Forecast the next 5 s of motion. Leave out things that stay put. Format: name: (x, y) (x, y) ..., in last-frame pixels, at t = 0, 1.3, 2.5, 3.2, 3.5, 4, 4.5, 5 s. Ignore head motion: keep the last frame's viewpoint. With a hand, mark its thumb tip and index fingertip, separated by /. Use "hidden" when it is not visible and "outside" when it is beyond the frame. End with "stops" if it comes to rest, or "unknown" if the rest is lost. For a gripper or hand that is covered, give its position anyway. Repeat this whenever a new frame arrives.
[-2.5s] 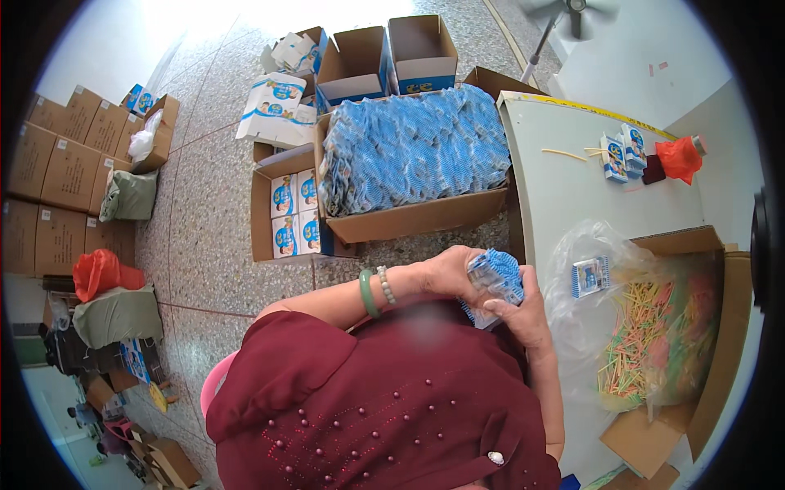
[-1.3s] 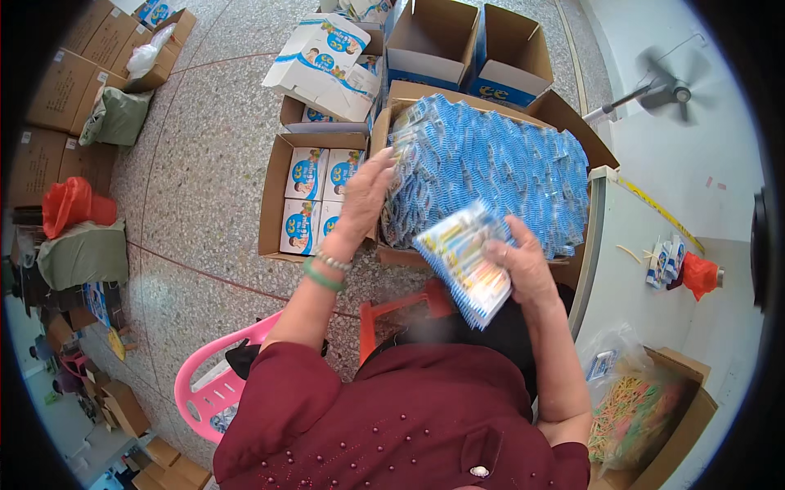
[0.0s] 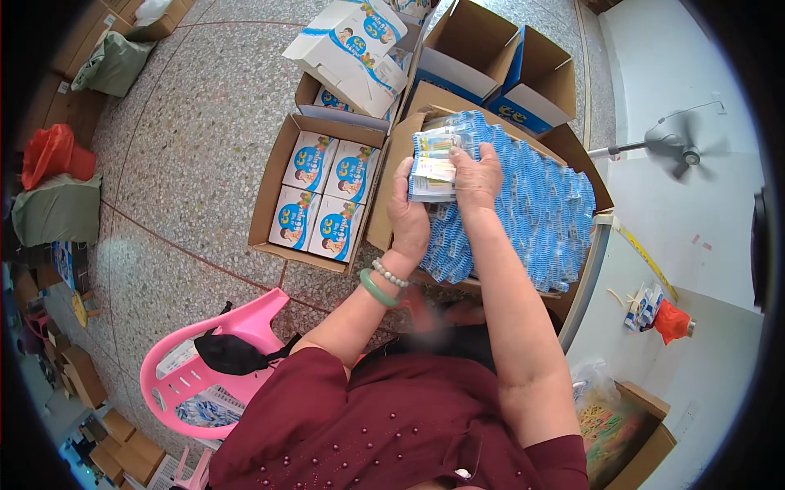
stack of filled blue-and-white candy packets: (435, 165) (446, 141) hidden hidden hidden hidden hidden hidden
blue-edged clear candy pouch: (574, 392) (574, 392) (574, 392) (574, 392) (574, 392) (573, 372) (553, 437) (533, 441)
left hand: (420, 181)/(416, 158) (436, 160)/(434, 141) (455, 136)/(454, 105) (464, 167)/(455, 137) (560, 364)/(566, 358) (568, 367)/(568, 356) (556, 427)/(561, 424) (529, 432)/(534, 434)
right hand: (454, 150)/(470, 146) (438, 158)/(447, 161) (537, 334)/(535, 327) (539, 403)/(539, 397) (524, 434)/(524, 429) (508, 437)/(511, 432) (539, 444)/(543, 439) (532, 449)/(534, 447)

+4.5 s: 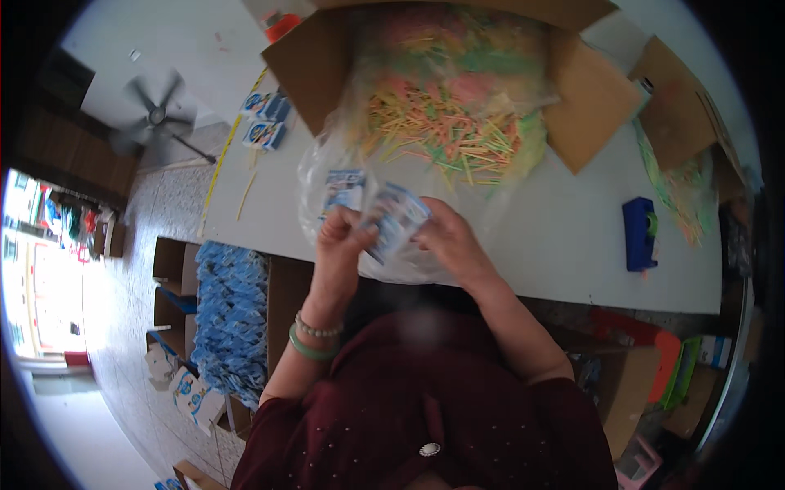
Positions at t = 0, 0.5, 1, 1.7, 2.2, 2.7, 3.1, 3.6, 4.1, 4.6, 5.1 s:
blue-edged clear candy pouch: (392, 222) (402, 255) (433, 236) (440, 241) (435, 238) (413, 171) (383, 173) (382, 172) (398, 195) (405, 199) (411, 195)
small bunch of colorful candy sticks: hidden hidden hidden (463, 145) (467, 143) (438, 172) (412, 197) hidden hidden hidden (411, 144)
left hand: (371, 229)/(358, 231) (408, 249)/(409, 241) (426, 237)/(423, 233) (432, 244)/(428, 241) (428, 238)/(426, 235) (403, 180)/(410, 161) (377, 185)/(379, 178) (377, 177)/(387, 172) (397, 193)/(400, 194) (402, 200)/(390, 206) (406, 197)/(395, 201)
right hand: (422, 227)/(413, 223) (427, 241)/(426, 237) (433, 165)/(452, 151) (450, 162)/(458, 153) (463, 148)/(469, 140) (395, 194)/(395, 184) (398, 203)/(396, 189) (418, 187)/(414, 180) (413, 183)/(414, 178) (412, 192)/(413, 183) (425, 116)/(418, 124)

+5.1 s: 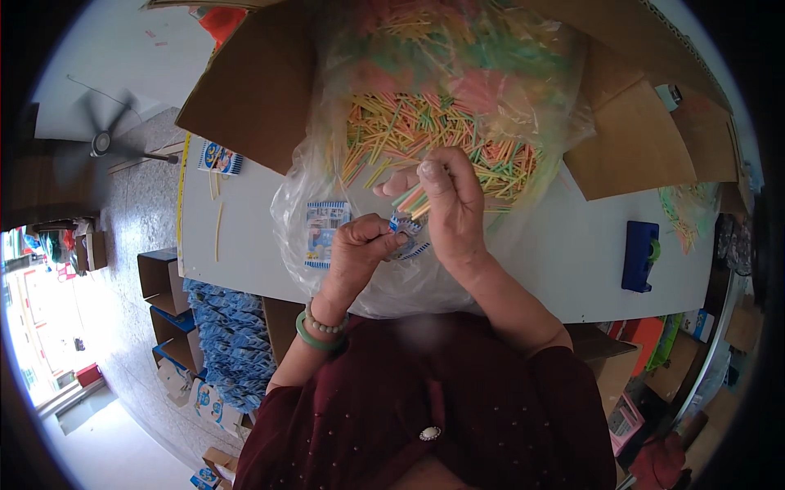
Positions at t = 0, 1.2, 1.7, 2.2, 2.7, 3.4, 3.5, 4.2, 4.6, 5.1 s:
blue-edged clear candy pouch: (408, 235) (385, 241) (378, 249) (259, 248) (252, 247) stops
small bunch of colorful candy sticks: (412, 202) (387, 232) hidden hidden hidden hidden hidden hidden hidden hidden
small bunch of colorful candy sticks: hidden hidden hidden hidden hidden hidden hidden hidden (422, 132) (457, 120)
left hand: (403, 238)/(392, 245) (383, 245)/(389, 231) (375, 247)/(382, 240) (252, 234)/(252, 233) (367, 231)/(370, 210) (386, 236)/(389, 225) (387, 237)/(390, 225) (386, 242)/(400, 218) unknown
right hand: (431, 163)/(420, 168) (413, 241)/(412, 229) (397, 251)/(395, 242) (372, 189)/(358, 173) (372, 174)/(367, 163) (434, 209)/(425, 169) (436, 206)/(428, 165) (410, 162)/(407, 144) (413, 145)/(413, 139) (448, 126)/(450, 119)

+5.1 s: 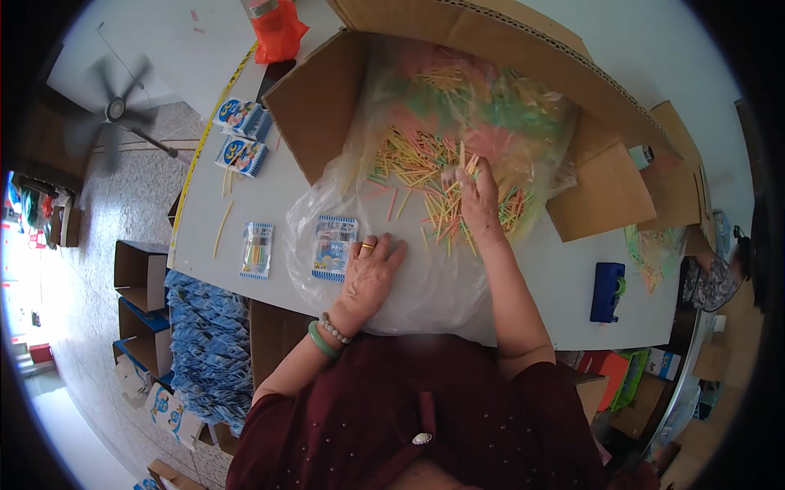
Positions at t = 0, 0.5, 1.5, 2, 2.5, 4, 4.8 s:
small bunch of colorful candy sticks: (466, 165) (406, 220) (400, 221) (402, 223) (403, 226) (411, 246) (425, 233)
left hand: (386, 265)/(403, 244) (406, 228)/(408, 199) (379, 221)/(390, 232) (394, 268)/(398, 254) (391, 260)/(395, 230) (412, 251)/(413, 228) (327, 240)/(311, 249)
right hand: (458, 169)/(460, 164) (402, 225)/(406, 220) (408, 223)/(412, 222) (389, 199)/(390, 194) (414, 230)/(414, 225) (399, 247)/(402, 236) (410, 249)/(402, 243)

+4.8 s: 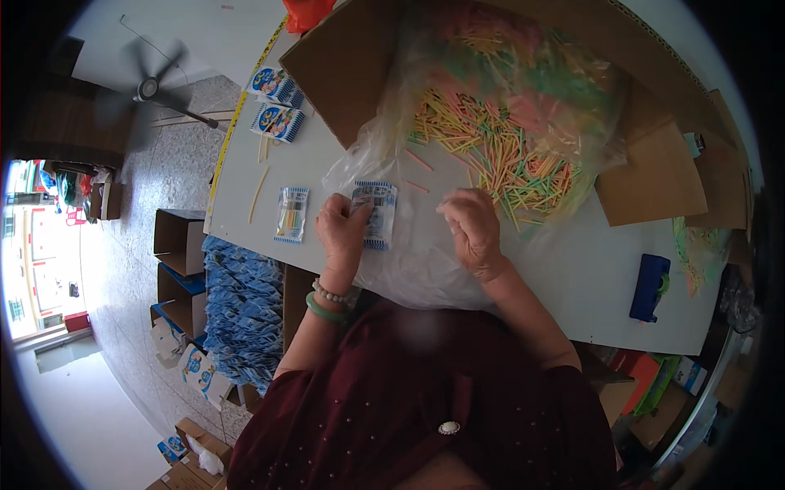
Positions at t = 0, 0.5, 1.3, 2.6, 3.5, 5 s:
blue-edged clear candy pouch: (373, 214) (393, 205) (436, 228) (451, 239) (451, 211) (274, 201)
left hand: (365, 206)/(348, 215) (384, 201)/(389, 202) (436, 223)/(434, 229) (449, 235)/(443, 236) (440, 225)/(451, 216) (459, 264)/(477, 255)
right hand: (448, 219)/(440, 212) (459, 199)/(455, 180) (451, 213)/(456, 202) (478, 189)/(470, 193) (466, 225)/(464, 215) (495, 188)/(480, 163)

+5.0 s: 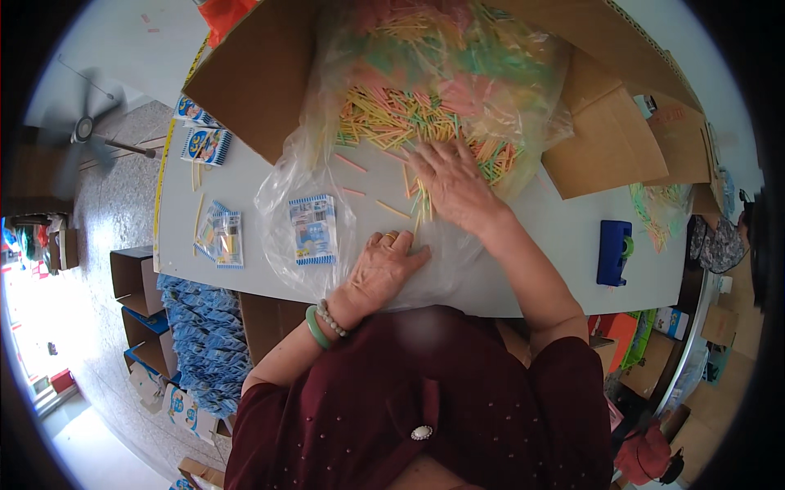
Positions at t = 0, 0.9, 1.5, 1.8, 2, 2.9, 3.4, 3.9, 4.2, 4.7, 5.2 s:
small bunch of colorful candy sticks: hidden hidden hidden hidden hidden (409, 134) (369, 170) (370, 206) (378, 203) (387, 185) (351, 197)
left hand: (407, 263)/(424, 250) (416, 266)/(425, 249) (406, 259)/(407, 251) (399, 255)/(399, 248) (398, 256)/(396, 251) (383, 247)/(382, 247) (356, 216)/(349, 185) (357, 207)/(362, 186) (372, 215)/(369, 180) (382, 220)/(386, 195) (290, 218)/(269, 228)
right hand: (432, 179)/(412, 155) (407, 188)/(399, 156) (416, 153)/(416, 146) (395, 202)/(394, 198) (397, 197)/(397, 193) (413, 158)/(416, 149) (371, 187)/(370, 180) (369, 213)/(374, 206) (373, 207)/(375, 198) (375, 214)/(371, 202) (360, 213)/(355, 203)

